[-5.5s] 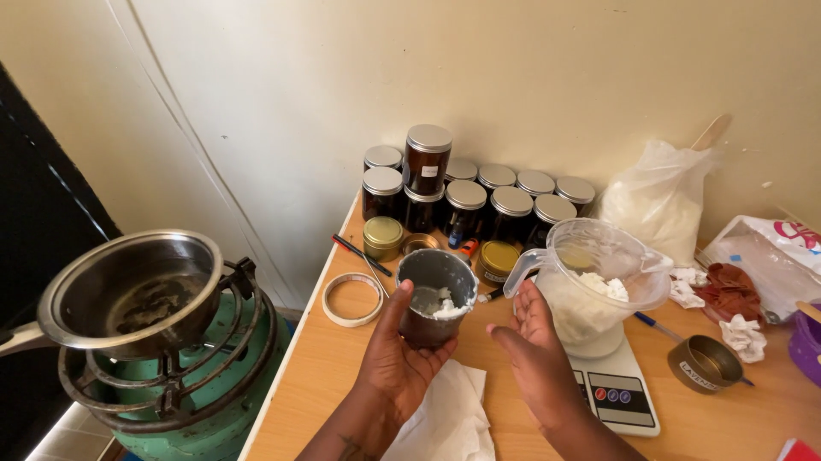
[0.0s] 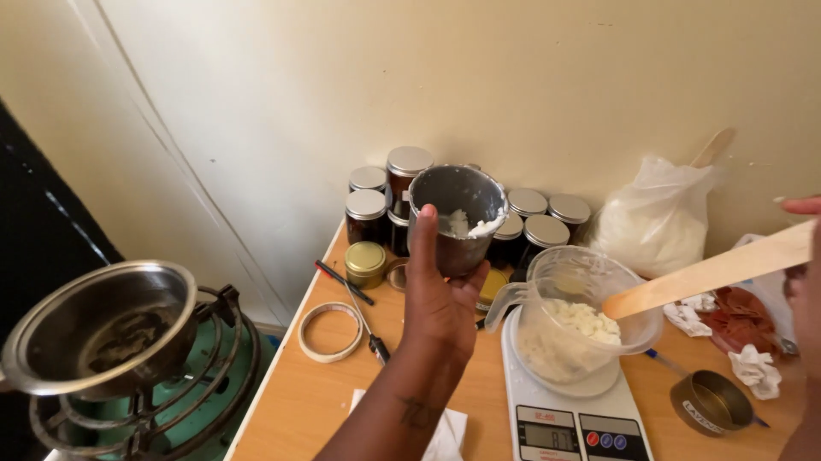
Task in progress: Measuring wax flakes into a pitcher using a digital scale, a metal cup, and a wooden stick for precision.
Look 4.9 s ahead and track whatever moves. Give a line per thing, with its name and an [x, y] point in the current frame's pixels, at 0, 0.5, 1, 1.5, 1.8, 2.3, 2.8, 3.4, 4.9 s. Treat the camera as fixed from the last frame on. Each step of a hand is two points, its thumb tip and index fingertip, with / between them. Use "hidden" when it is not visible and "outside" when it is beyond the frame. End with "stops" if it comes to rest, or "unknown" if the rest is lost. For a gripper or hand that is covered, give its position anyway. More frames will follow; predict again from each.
dark metal cup: [457, 218] [494, 228] [502, 220] [514, 228] [514, 231] [514, 231] [510, 225] [496, 227] [489, 219]
flat wooden stick: [718, 270] [733, 262] [711, 266] [682, 274] [650, 283] [653, 284] [705, 272] [723, 239] [633, 231]
left hand: [425, 218]/[435, 205] [475, 236]/[461, 230] [481, 241]/[467, 224] [493, 248]/[478, 230] [496, 251]/[480, 235] [498, 251]/[482, 236] [493, 236]/[474, 229] [509, 227]/[472, 231] [488, 220]/[463, 225]
right hand: [819, 214]/[780, 214] [804, 211]/[762, 217] [755, 219]/[728, 216] [729, 237]/[697, 240] [688, 246]/[663, 248] [689, 252]/[676, 251] [762, 244]/[734, 249] outside/[816, 223] [707, 255]/[680, 241]

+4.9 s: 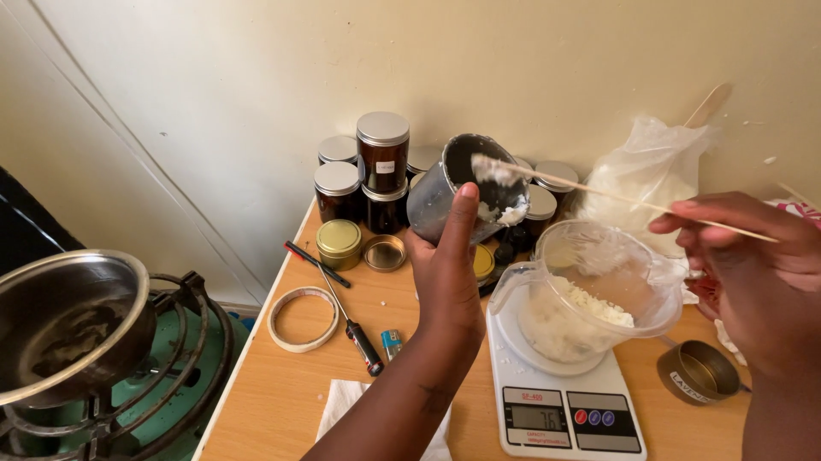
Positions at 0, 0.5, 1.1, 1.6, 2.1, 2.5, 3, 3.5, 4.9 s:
dark metal cup: [467, 191] [467, 192] [486, 184] [537, 195] [537, 198] [535, 199] stops
flat wooden stick: [626, 200] [624, 200] [734, 206] [715, 251] [724, 257] [667, 259] [683, 245] [650, 247] [648, 256]
left hand: [466, 192]/[439, 198] [463, 193]/[439, 194] [481, 178]/[450, 191] [507, 217]/[493, 192] [515, 219]/[495, 197] [513, 217]/[495, 197] [509, 214]/[491, 195] [505, 213]/[490, 196] [511, 217]/[490, 198]
right hand: [709, 224]/[677, 210] [703, 213]/[675, 201] [810, 254]/[810, 211] outside/[796, 219] [778, 178]/[781, 207] [657, 200]/[683, 240] [736, 188]/[713, 204] [695, 197]/[664, 221] [690, 209]/[662, 225]

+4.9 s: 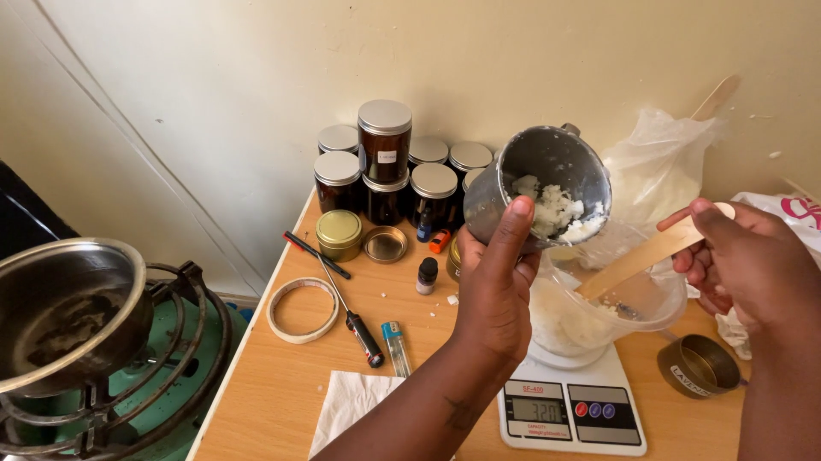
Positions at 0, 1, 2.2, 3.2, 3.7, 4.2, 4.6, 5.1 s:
dark metal cup: [540, 188] [525, 177] [511, 182] [496, 186] [486, 188] [485, 187] [474, 186] [485, 183]
flat wooden stick: [654, 251] [692, 238] [677, 175] [673, 193] [675, 196] [672, 180] [672, 182] [710, 193]
left hand: [521, 210]/[497, 190] [497, 197]/[484, 187] [511, 183]/[477, 186] [468, 171]/[485, 170] [452, 174]/[461, 168] [447, 171]/[462, 168] [427, 166]/[445, 168] [444, 178]/[459, 166]
right hand: [699, 204]/[670, 220] [772, 199]/[729, 214] outside/[761, 161] [787, 204]/[766, 198] [811, 210]/[753, 220] [789, 206]/[783, 194] [806, 205]/[795, 196] outside/[803, 189]

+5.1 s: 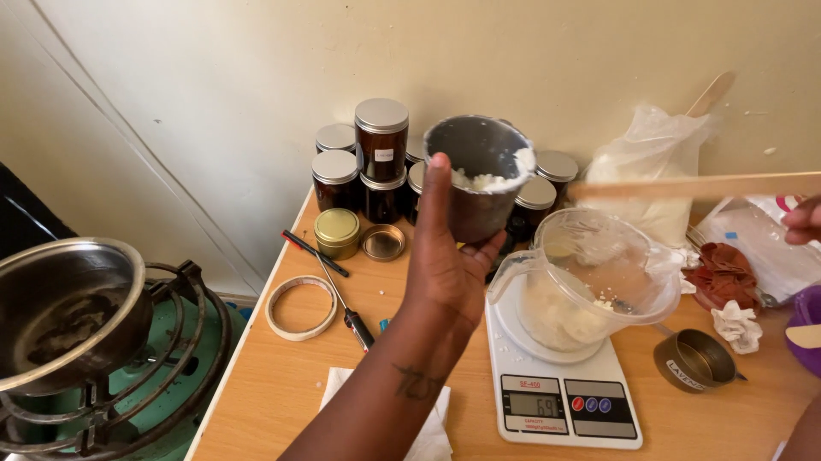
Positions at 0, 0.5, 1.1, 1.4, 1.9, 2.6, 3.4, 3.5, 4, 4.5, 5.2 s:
dark metal cup: [476, 177] [512, 185] [513, 186] [514, 186] [514, 186] [500, 179] [484, 178] [480, 178] [479, 175] [502, 170] [522, 178]
flat wooden stick: [703, 187] [676, 250] [661, 238] [665, 257] [650, 248] [687, 227] [683, 167] [663, 171] [652, 160] [646, 201] [640, 247]
left hand: [434, 170]/[452, 161] [468, 182]/[486, 173] [471, 181]/[486, 170] [474, 183]/[490, 173] [475, 181]/[492, 175] [456, 177]/[472, 166] [477, 170]/[451, 174] [472, 168]/[454, 168] [463, 167]/[449, 170] [477, 162]/[465, 174] [498, 186]/[483, 175]
right hand: outside/[795, 182] [728, 189]/[697, 213] [723, 187]/[688, 208] [702, 203]/[674, 228] [691, 203]/[665, 229] [759, 194]/[719, 206] [810, 181]/[765, 159] [792, 177]/[729, 160] [788, 198]/[744, 182] unknown

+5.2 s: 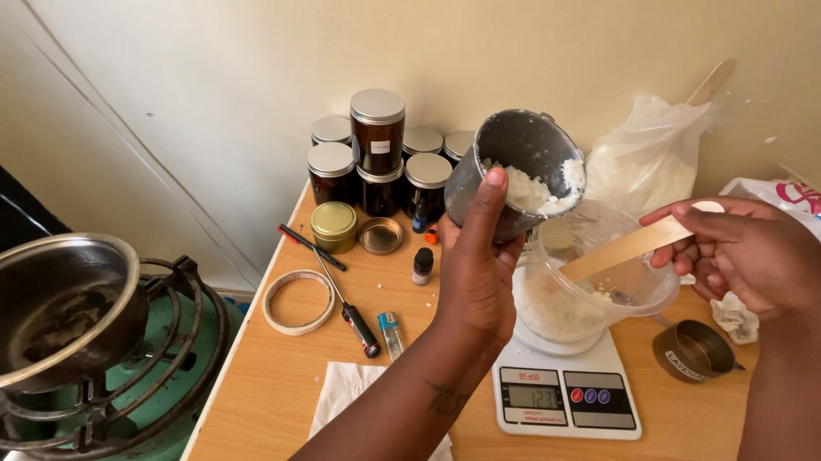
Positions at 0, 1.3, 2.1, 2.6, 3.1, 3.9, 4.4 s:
dark metal cup: [517, 173] [494, 172] [488, 177] [485, 177] [488, 172] [511, 180] [509, 179]
flat wooden stick: [639, 242] [706, 153] [661, 174] [683, 175] [667, 199] [638, 241] [686, 223]
left hand: [491, 182]/[477, 170] [466, 165]/[460, 173] [441, 157]/[461, 158] [438, 156]/[454, 160] [446, 163]/[463, 157] [469, 171]/[485, 163] [463, 170]/[480, 164]
right hand: [677, 206]/[648, 223] [783, 239]/[819, 144] [781, 195]/[730, 189] [806, 194]/[775, 188] unknown

